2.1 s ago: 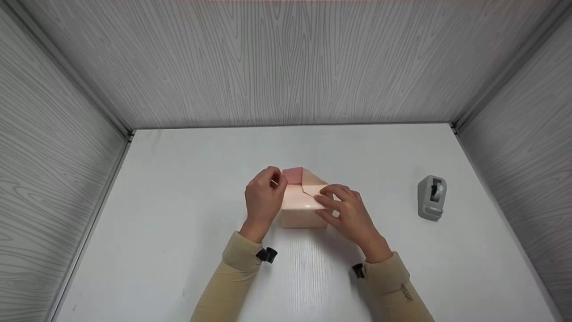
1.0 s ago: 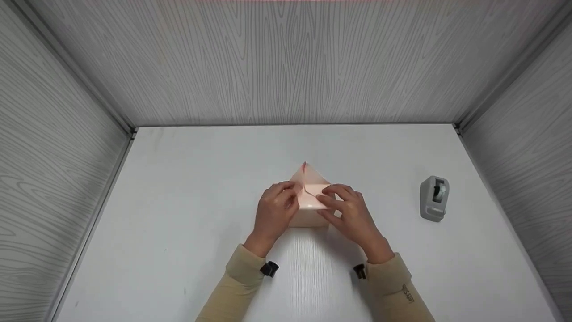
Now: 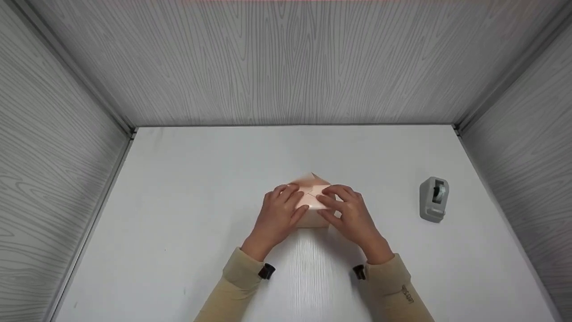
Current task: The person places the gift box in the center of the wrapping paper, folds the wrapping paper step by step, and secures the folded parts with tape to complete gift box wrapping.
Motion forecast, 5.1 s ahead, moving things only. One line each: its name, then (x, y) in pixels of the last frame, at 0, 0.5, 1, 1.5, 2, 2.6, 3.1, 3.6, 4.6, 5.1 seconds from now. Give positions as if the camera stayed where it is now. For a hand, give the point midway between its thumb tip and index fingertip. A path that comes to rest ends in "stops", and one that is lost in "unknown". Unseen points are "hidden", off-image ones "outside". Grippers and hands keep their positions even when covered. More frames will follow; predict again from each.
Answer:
left hand: (302, 196) (293, 200) (289, 200) (300, 198) (307, 195) (291, 186) (291, 178) (293, 178) (299, 174) (301, 173)

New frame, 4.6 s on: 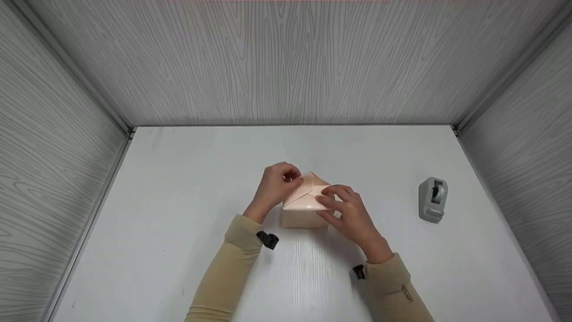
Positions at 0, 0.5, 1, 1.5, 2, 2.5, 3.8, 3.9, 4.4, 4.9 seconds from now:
left hand: (298, 174) (300, 173) (303, 172) (306, 170) (306, 177) (306, 191) (302, 199) (303, 197) (300, 192) (300, 193)

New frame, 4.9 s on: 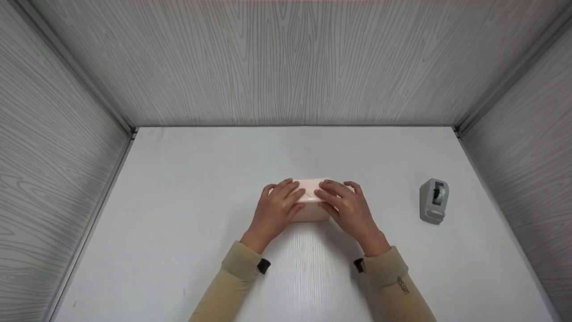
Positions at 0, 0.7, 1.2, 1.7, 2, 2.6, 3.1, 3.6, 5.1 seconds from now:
right hand: (314, 193) (314, 194) (337, 189) (413, 185) (444, 190) (438, 204) (437, 203) (440, 201) (433, 215)

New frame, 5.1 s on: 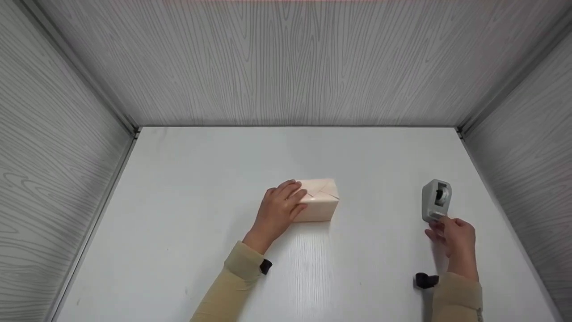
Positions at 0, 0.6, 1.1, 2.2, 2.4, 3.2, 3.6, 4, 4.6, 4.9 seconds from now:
small piece of clear tape: (438, 216) (438, 219) (437, 220) (437, 216) (419, 213) (325, 208) (312, 198) stops
right hand: (435, 216) (433, 217) (436, 217) (431, 217) (414, 210) (322, 206) (309, 198) stops

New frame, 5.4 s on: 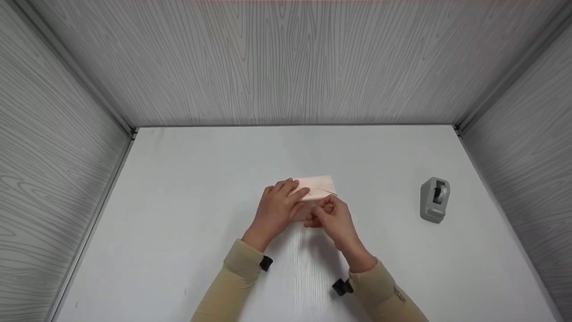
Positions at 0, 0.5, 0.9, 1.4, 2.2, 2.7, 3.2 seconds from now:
left hand: (303, 192) (304, 193) (304, 193) (304, 194) (292, 191) (285, 197) (285, 194)
right hand: (309, 203) (306, 199) (306, 201) (304, 201) (330, 208) (328, 199) (327, 199)

